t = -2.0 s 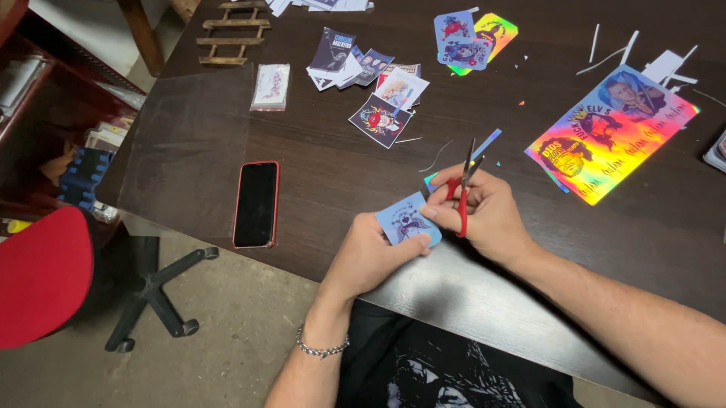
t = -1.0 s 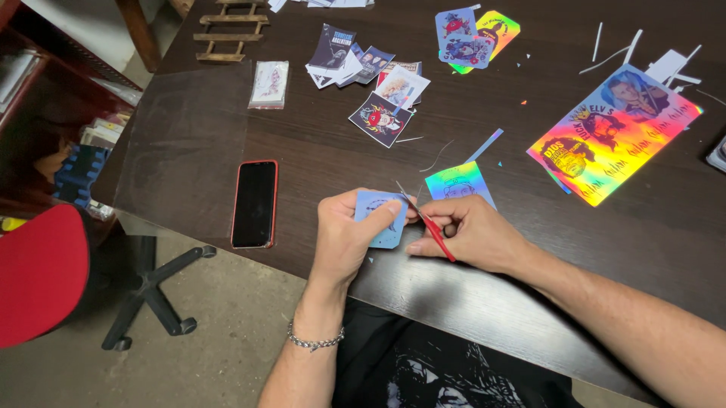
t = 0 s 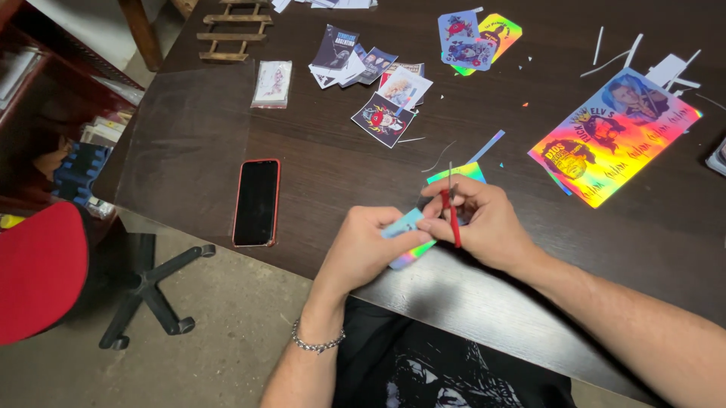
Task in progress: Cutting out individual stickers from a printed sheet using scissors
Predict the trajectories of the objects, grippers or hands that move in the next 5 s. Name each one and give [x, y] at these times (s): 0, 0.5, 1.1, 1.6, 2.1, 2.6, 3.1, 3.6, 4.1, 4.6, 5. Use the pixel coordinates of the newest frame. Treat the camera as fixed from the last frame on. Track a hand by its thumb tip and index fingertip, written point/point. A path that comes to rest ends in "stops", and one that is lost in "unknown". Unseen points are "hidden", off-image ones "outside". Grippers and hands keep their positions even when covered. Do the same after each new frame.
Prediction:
red-handled scissors: [451, 210] [448, 201] [433, 219] [434, 219] [467, 194] [472, 188] [469, 191] [453, 210] [461, 206] [560, 187] [536, 207]
rounded holographic sticker with winged emblem: [408, 238] [376, 198] [379, 196] [380, 199] [414, 208] [415, 211] [409, 211] [407, 232] [410, 226] [352, 175] [429, 37]
left hand: [420, 238]/[408, 243] [410, 198]/[406, 198] [411, 196]/[404, 193] [409, 197]/[405, 194] [432, 228]/[413, 210] [398, 214]/[401, 221] [397, 210]/[399, 210] [416, 213]/[417, 195] [383, 235]/[380, 222] [357, 183]/[348, 176] [428, 45]/[420, 25]
right hand: [421, 228]/[422, 192] [419, 227]/[422, 207] [413, 244]/[409, 228] [410, 238]/[411, 233] [426, 214]/[435, 185] [434, 204]/[442, 182] [428, 217]/[436, 188] [419, 232]/[424, 202] [423, 223]/[435, 199] [509, 205]/[515, 184] [505, 226]/[508, 202]

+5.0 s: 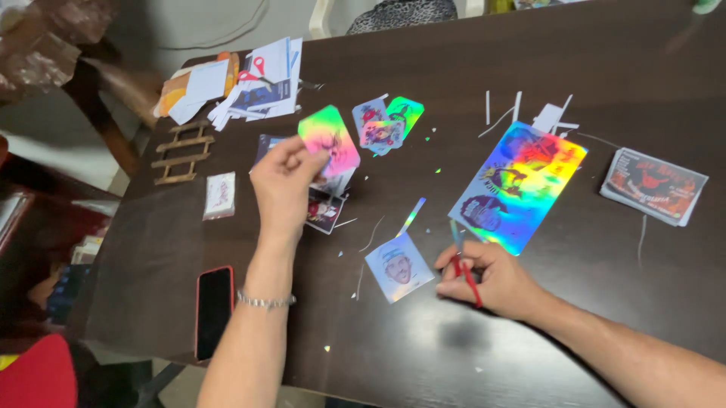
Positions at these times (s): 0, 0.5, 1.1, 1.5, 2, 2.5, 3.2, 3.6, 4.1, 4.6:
red-handled scissors: [463, 265] [459, 263] [481, 229] [483, 226] [469, 262] [472, 259] [479, 240] [478, 245] [506, 228] [482, 241]
rounded holographic sticker with winged emblem: [329, 142] [372, 136] stops
square holographic sticker with man's face: [398, 267] [398, 267] [398, 267] [399, 275] [403, 271] [425, 255] [410, 201] [390, 195] [447, 221] [432, 238]
left hand: [324, 153]/[314, 138] [383, 141]/[333, 112] [413, 176]/[381, 140] [395, 304]/[382, 242] [403, 292]/[391, 282] [433, 273]/[424, 279] [431, 214]/[430, 225] [406, 205]/[418, 218] [440, 233]/[431, 253] [416, 215]/[420, 212]
right hand: [440, 291]/[439, 265] [438, 288]/[437, 267] [450, 251]/[447, 237] [455, 245]/[451, 233] [439, 281]/[439, 235] [440, 277]/[445, 249] [449, 260]/[447, 236] [449, 269]/[446, 244] [467, 243]/[475, 218] [449, 257]/[457, 233]

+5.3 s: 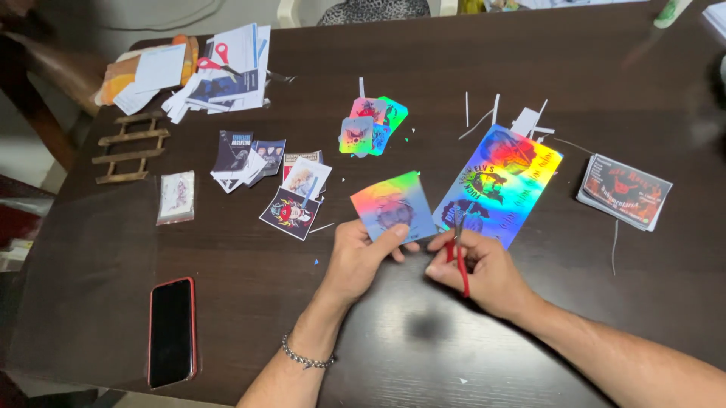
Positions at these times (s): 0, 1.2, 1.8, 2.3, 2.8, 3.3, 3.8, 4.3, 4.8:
red-handled scissors: [458, 252] [415, 229] [404, 190] [403, 193] [403, 193] [399, 193] stops
square holographic sticker with man's face: [394, 211] [334, 150] [328, 89] [321, 94] [318, 92] [316, 95] [305, 107] [318, 115] [319, 116]
left hand: [409, 229]/[409, 240] [363, 177]/[375, 186] [351, 125]/[360, 155] [350, 131]/[360, 161] [351, 133]/[363, 165] [349, 131]/[361, 160] [329, 126]/[327, 155] [340, 123]/[337, 171] [343, 123]/[340, 169]
right hand: [429, 274]/[434, 246] [391, 261]/[390, 234] [366, 229]/[375, 213] [366, 230]/[377, 217] [364, 228]/[374, 215] [354, 224]/[359, 215] stops

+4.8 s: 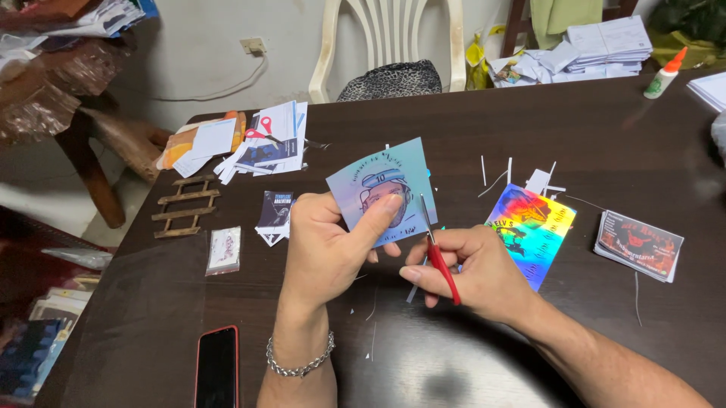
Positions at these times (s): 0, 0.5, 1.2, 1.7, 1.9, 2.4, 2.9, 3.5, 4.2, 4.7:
red-handled scissors: [436, 252] [436, 252] [436, 249] [441, 247] [446, 245] [433, 252] [434, 248] [433, 245] [437, 240] [434, 229]
square holographic sticker with man's face: [382, 194] [384, 195] [389, 198] [397, 202] [403, 204] [391, 222] [394, 226] stops
left hand: [401, 200]/[398, 234] [401, 203]/[398, 236] [406, 206]/[402, 238] [410, 212]/[408, 234] [413, 212]/[409, 232] [394, 201]/[384, 230] [402, 204]/[384, 237] [404, 208]/[387, 240] stops
right hand: [404, 277]/[404, 271] [403, 275]/[408, 277] [405, 269]/[409, 274] [406, 264]/[412, 272] [409, 263]/[413, 266] [401, 272]/[402, 272] [403, 275]/[401, 271] [403, 272]/[402, 268] [407, 268]/[409, 265] [410, 258]/[413, 259]

